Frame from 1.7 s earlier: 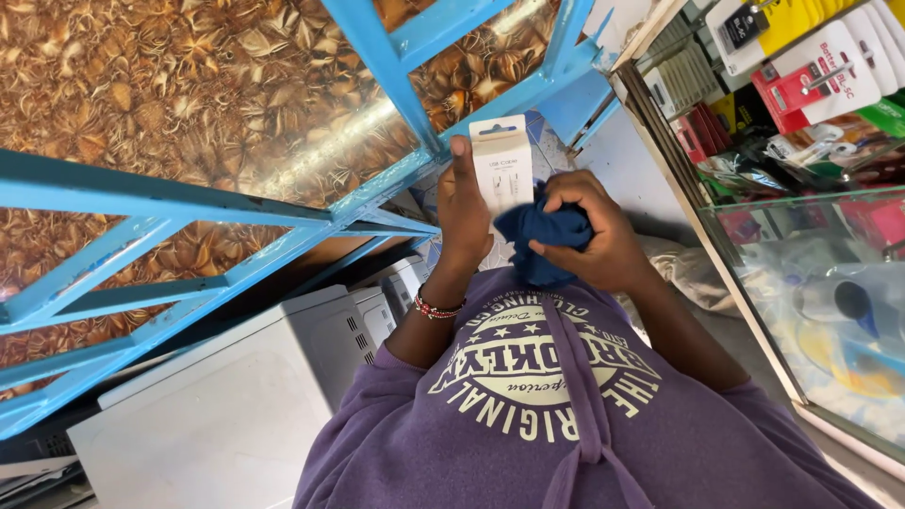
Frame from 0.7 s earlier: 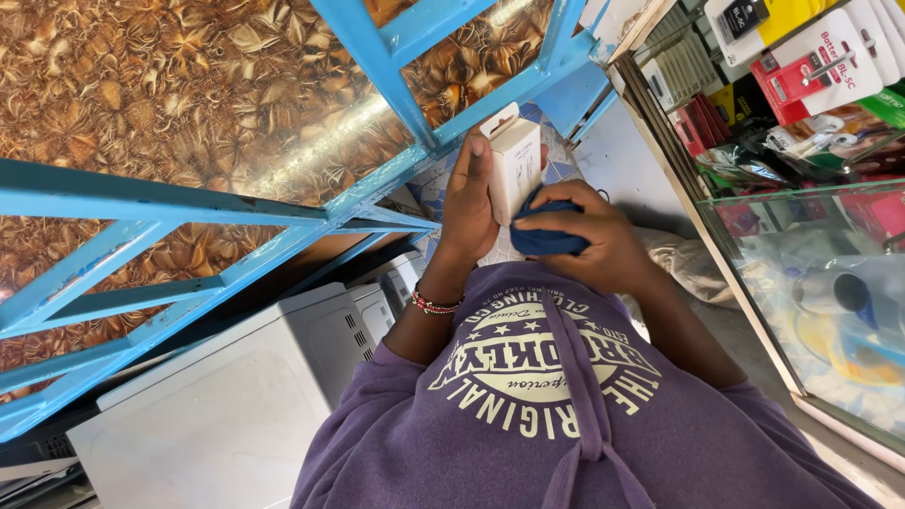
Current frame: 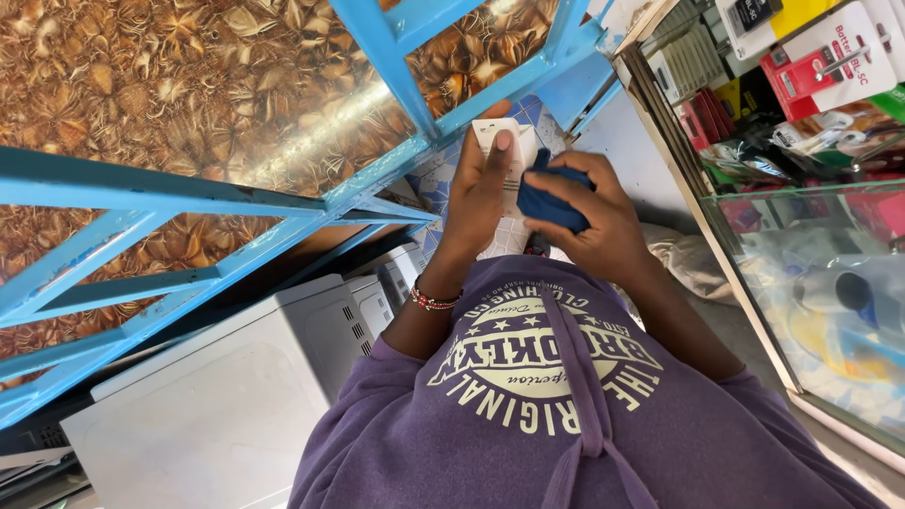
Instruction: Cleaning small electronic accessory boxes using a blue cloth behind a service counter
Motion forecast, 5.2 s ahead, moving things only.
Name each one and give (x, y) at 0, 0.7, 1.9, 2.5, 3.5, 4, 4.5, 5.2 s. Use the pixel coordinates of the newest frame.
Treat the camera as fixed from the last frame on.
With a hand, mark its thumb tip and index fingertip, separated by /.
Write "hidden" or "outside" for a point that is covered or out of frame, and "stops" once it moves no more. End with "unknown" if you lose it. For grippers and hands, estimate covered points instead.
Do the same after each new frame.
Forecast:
blue cloth: (554, 195) (565, 182) (550, 235) (570, 235) (601, 237) (641, 264) (669, 262) (625, 218)
slim white cable box: (506, 158) (533, 150) (502, 169) (523, 161) (485, 18) (481, 53) stops
white Samsung charger box: hidden hidden hidden hidden hidden hidden outside (633, 111)
left hand: (496, 142)/(502, 105) (523, 154)/(533, 109) (450, 142)/(517, 110) (479, 133)/(540, 122) (562, 48)/outside unknown
right hand: (532, 215)/(536, 169) (536, 221)/(569, 141) (556, 252)/(537, 221) (558, 239)/(566, 202) (605, 223)/(621, 200) (659, 265)/(669, 227) (680, 250)/(688, 219) (676, 221)/(656, 185)

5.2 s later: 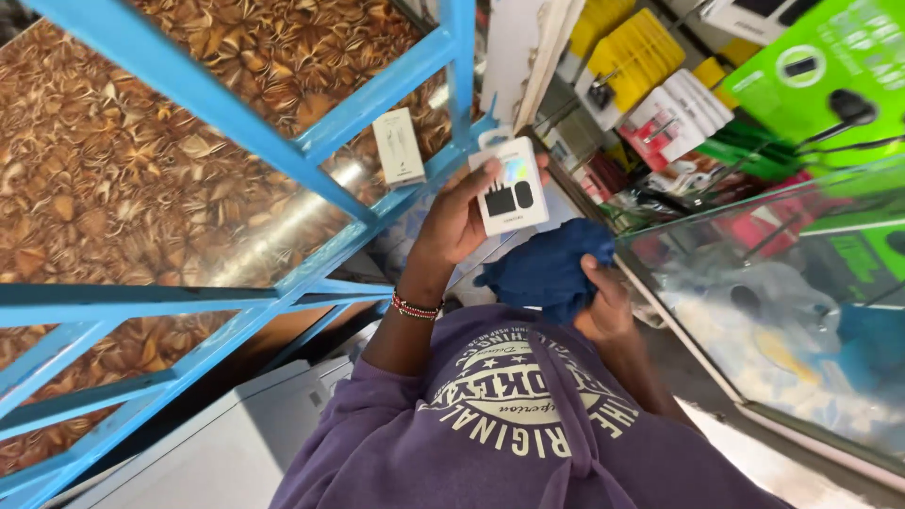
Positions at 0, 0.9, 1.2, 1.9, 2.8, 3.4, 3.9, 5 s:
blue cloth: (549, 269) (528, 259) (524, 234) (514, 236) (560, 227) (511, 258) (543, 239) (532, 245)
white Samsung charger box: (509, 185) (478, 247) (482, 226) (468, 245) (469, 253) (467, 269) (448, 241) (470, 240)
left hand: (503, 152)/(525, 153) (505, 274)/(498, 213) (514, 245)/(503, 183) (489, 266)/(490, 210) (473, 279)/(483, 210) (490, 286)/(499, 233) (480, 272)/(461, 195) (496, 265)/(483, 225)
right hand: (589, 265)/(569, 236) (512, 278)/(534, 238) (517, 261)/(520, 225) (507, 262)/(517, 231) (554, 259)/(565, 227) (520, 275)/(520, 264) (547, 255)/(548, 248) (530, 263)/(527, 250)

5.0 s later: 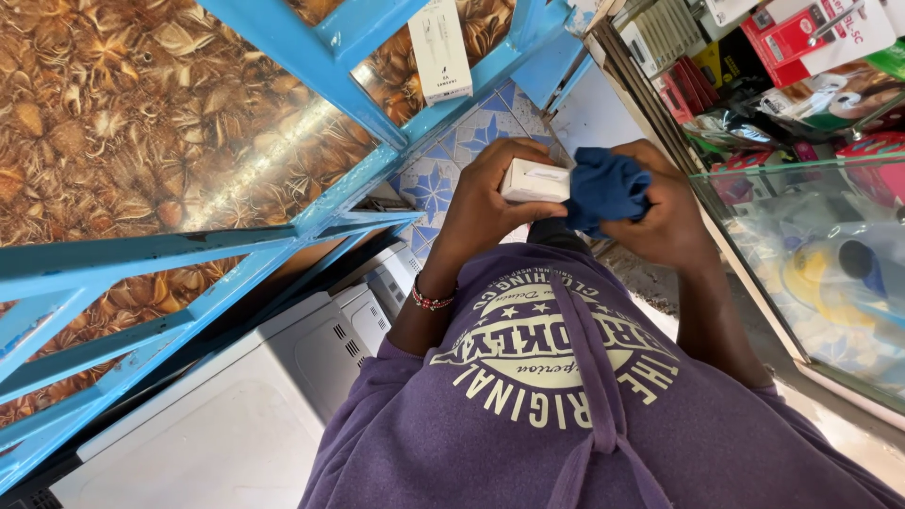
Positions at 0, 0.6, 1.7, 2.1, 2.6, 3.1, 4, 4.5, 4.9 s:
blue cloth: (607, 188) (572, 201) (544, 214) (557, 211) (579, 222) (593, 208) (655, 186) (656, 210) (547, 214)
white Samsung charger box: (537, 182) (532, 168) (492, 156) (474, 121) (450, 19) (448, 52) stops
white Samsung charger box: hidden hidden hidden hidden hidden hidden outside (603, 151) (517, 180)
left hand: (564, 214)/(551, 162) (549, 184)/(547, 139) (488, 157)/(478, 98) (488, 119)/(426, 63) (482, 18)/(431, 3) (643, 37)/outside outside (631, 194)/(649, 88) (553, 193)/(545, 133)
right hand: (601, 209)/(600, 193) (572, 210)/(570, 180) (545, 232)/(537, 195) (556, 234)/(545, 196) (574, 234)/(573, 217) (599, 215)/(589, 197) (645, 192)/(646, 167) (687, 208)/(708, 173) (536, 233)/(546, 196)

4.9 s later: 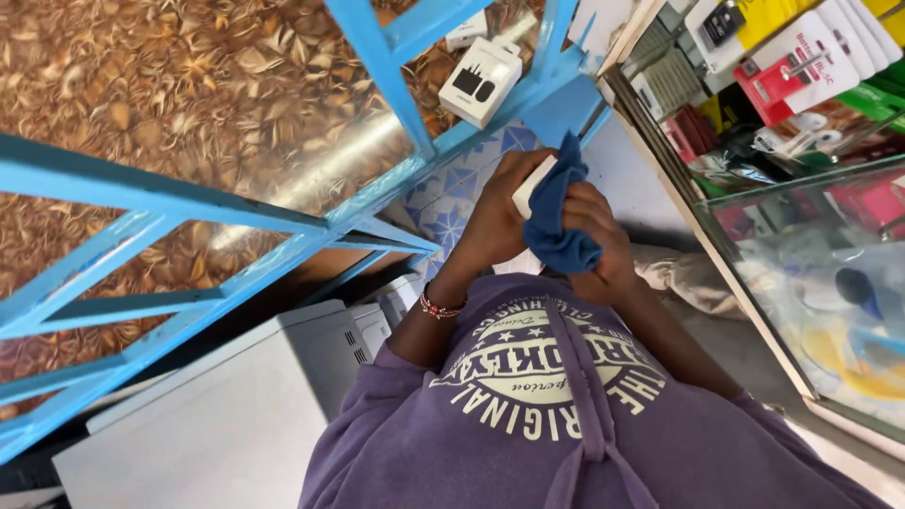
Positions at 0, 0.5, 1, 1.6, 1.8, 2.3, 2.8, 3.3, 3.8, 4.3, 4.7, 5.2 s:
blue cloth: (559, 219) (574, 221) (553, 204) (547, 207) (521, 214) (603, 179) (540, 184) (583, 199) (529, 213) (574, 209) (566, 228) (567, 222)
white Samsung charger box: (533, 188) (546, 186) (533, 196) (520, 206) (521, 199) (523, 179) (514, 146) (511, 173) (506, 164) (546, 169) (537, 178) (536, 164)
left hand: (564, 201)/(559, 147) (563, 211)/(571, 148) (536, 216)/(554, 160) (550, 215)/(551, 169) (547, 208)/(539, 169) (544, 201)/(549, 147) (494, 151)/(522, 138) (451, 138)/(520, 129) (474, 142)/(516, 117) (550, 186)/(561, 136) (576, 210)/(552, 128) (558, 182)/(532, 136)
right hand: (547, 235)/(558, 203) (585, 272)/(565, 215) (571, 235)/(576, 192) (559, 206)/(545, 180) (533, 235)/(517, 209) (622, 190)/(617, 165) (514, 241)/(515, 191) (566, 207)/(580, 171) (515, 237)/(526, 175) (553, 201)/(588, 177) (568, 222)/(559, 216) (538, 223)/(535, 199)

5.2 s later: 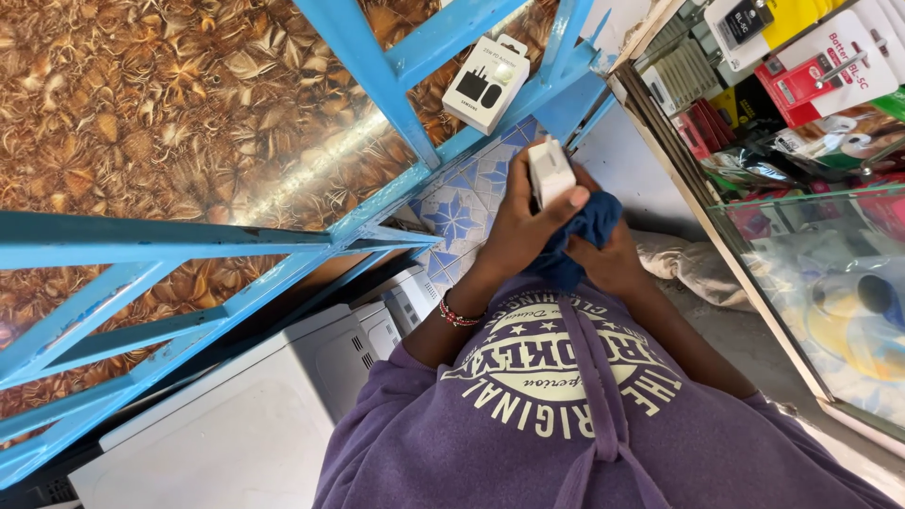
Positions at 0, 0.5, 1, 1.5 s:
blue cloth: (583, 233) (547, 258) (579, 239) (594, 239)
white Samsung charger box: (550, 174) (514, 63) (507, 42) (517, 37)
left hand: (575, 196)/(545, 143) (554, 78)/(486, 17) (523, 72)/(462, 13) (519, 73)/outside
right hand: (552, 235)/(548, 209) (542, 270)/(542, 223) (584, 250)/(579, 204) (602, 239)/(592, 198)

